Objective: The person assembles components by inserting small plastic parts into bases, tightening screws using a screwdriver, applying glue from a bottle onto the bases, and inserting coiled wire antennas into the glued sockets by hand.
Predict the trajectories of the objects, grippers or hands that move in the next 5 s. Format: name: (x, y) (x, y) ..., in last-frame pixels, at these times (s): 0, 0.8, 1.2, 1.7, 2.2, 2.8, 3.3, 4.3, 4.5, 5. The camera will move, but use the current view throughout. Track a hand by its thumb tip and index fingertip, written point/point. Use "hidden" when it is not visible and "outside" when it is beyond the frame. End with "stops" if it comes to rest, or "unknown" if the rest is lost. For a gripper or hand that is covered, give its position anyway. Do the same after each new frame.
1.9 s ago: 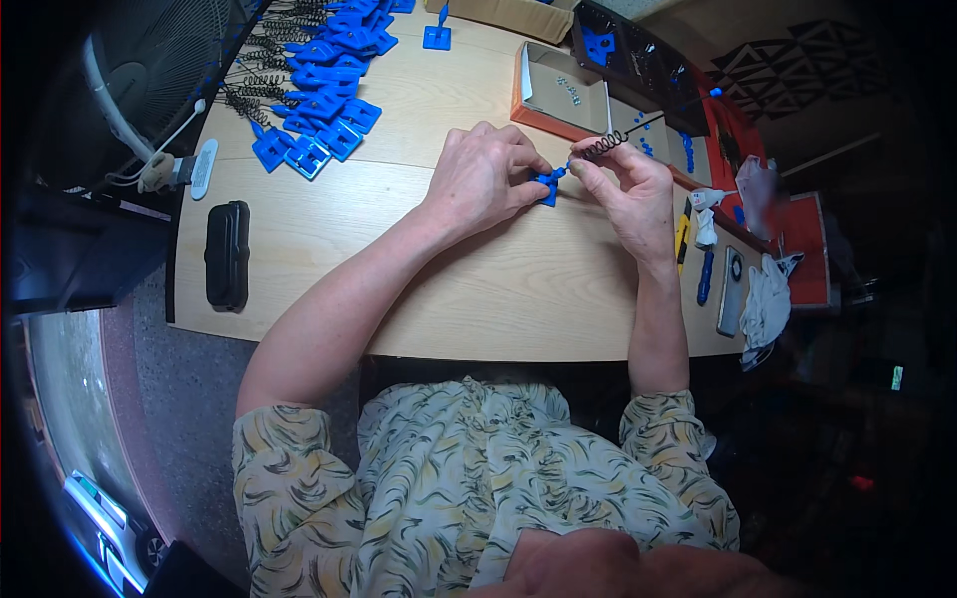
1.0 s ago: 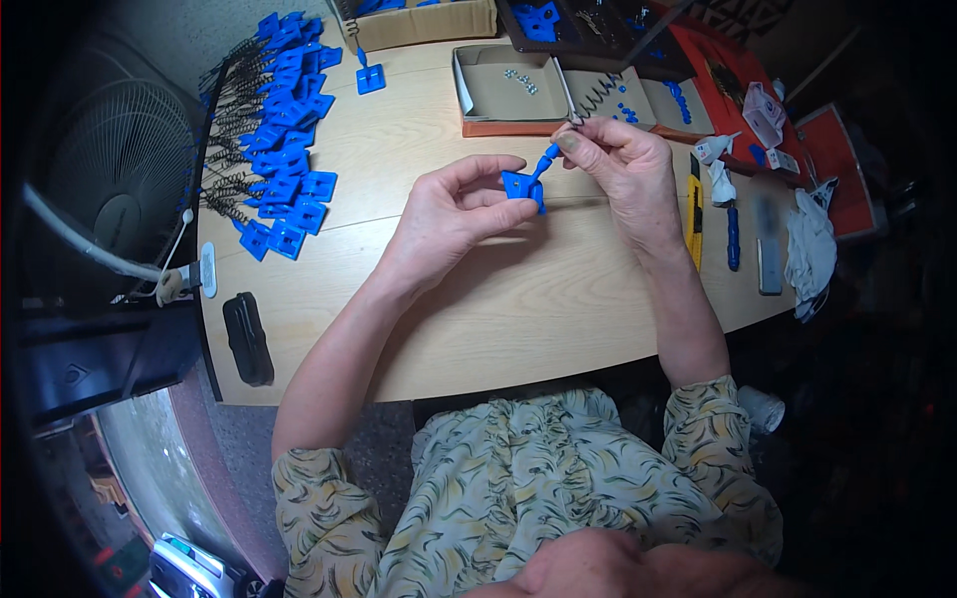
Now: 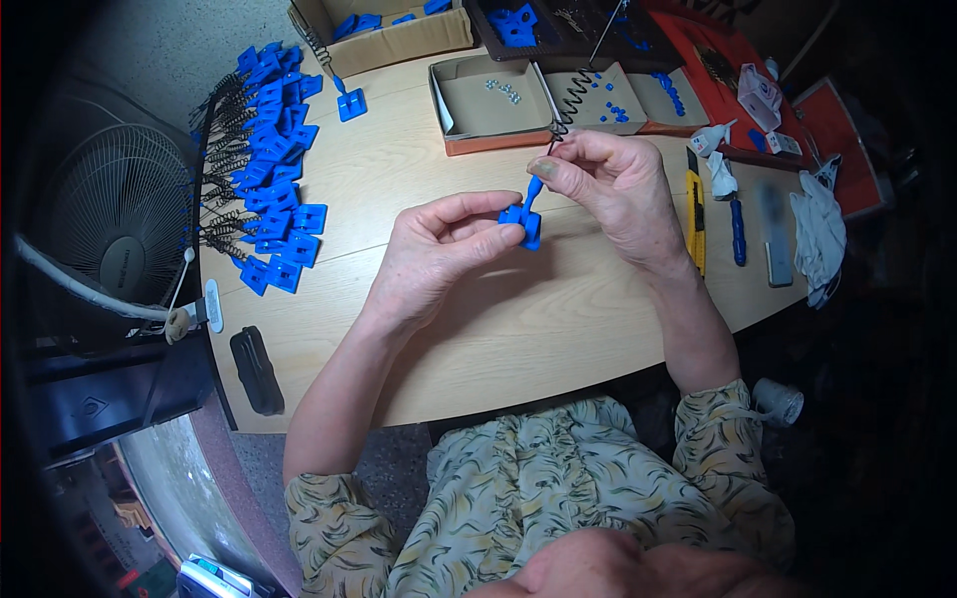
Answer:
coiled wire antenna with blue base: (534, 187) (462, 137) (290, 97) (261, 74) (275, 70) (277, 67) (279, 66) (338, 34) (354, 27) (376, 15)
left hand: (513, 232)/(513, 200) (430, 196)/(442, 158) (271, 173)/(292, 128) (239, 142)/(266, 105) (251, 137)/(275, 101) (256, 135)/(275, 96) (263, 135)/(282, 96) (330, 104)/(335, 58) (341, 98)/(347, 53) (366, 95)/(366, 52)
right hand: (541, 169)/(535, 169) (461, 106)/(455, 113) (275, 68)/(285, 80) (255, 44)/(262, 57) (269, 41)/(277, 53) (267, 34)/(277, 49) (268, 39)/(274, 46) (339, 38)/(324, 28) (361, 30)/(345, 22) outside

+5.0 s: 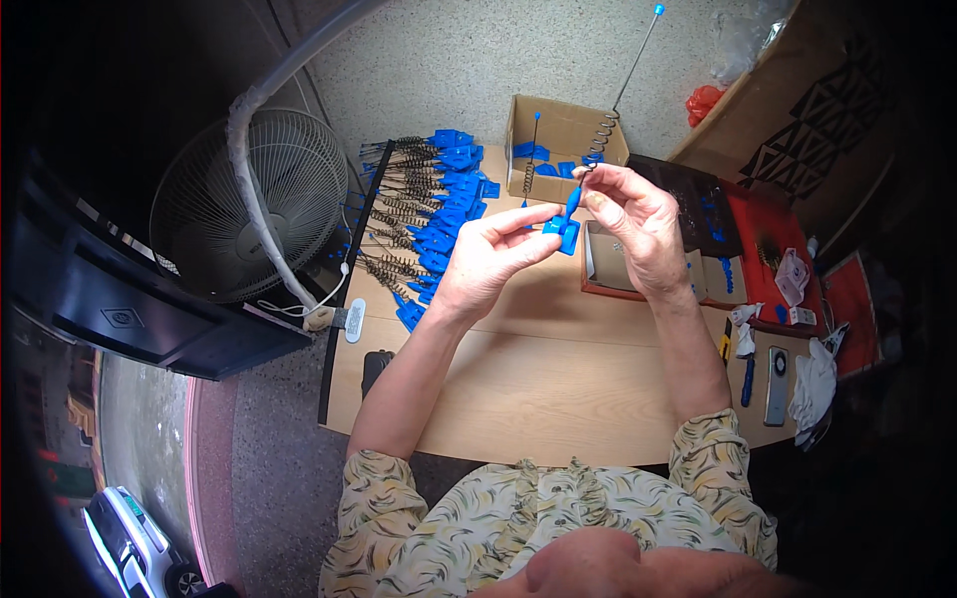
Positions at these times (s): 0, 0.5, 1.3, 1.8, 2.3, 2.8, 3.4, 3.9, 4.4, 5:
coiled wire antenna with blue base: (574, 199) (581, 208) (584, 235) (576, 296) (579, 299) (579, 295) (582, 297) (578, 297) (569, 301) (565, 293)
left hand: (554, 241)/(553, 208) (562, 246)/(562, 213) (569, 271)/(569, 235) (569, 321)/(570, 292) (566, 323)/(565, 298) (569, 319)/(569, 296) (571, 320)/(570, 298) (567, 319)/(567, 295) (563, 321)/(564, 297) (557, 323)/(560, 297)
right hand: (591, 197)/(580, 176) (591, 201)/(582, 192) (592, 225)/(588, 221) (582, 298)/(581, 293) (592, 297)/(593, 289) (583, 294)/(585, 288) (587, 295)/(589, 289) (580, 297)/(584, 292) (576, 296)/(580, 295) (580, 287)/(583, 266)

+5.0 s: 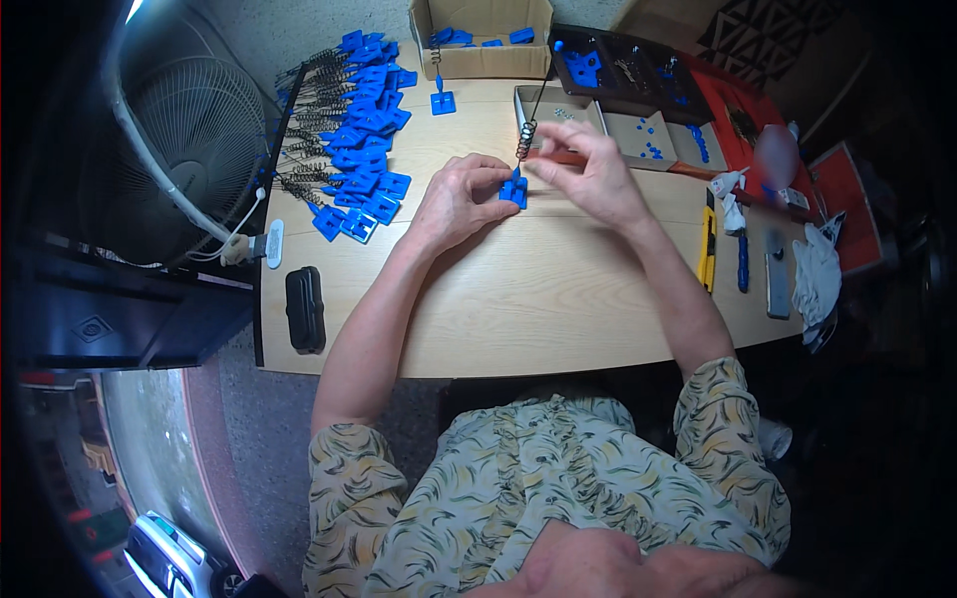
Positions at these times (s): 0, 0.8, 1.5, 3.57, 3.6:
right hand: (532, 160)/(533, 136) (526, 141)/(521, 130) (519, 140)/(533, 128) (524, 161)/(525, 154) (524, 161)/(525, 154)

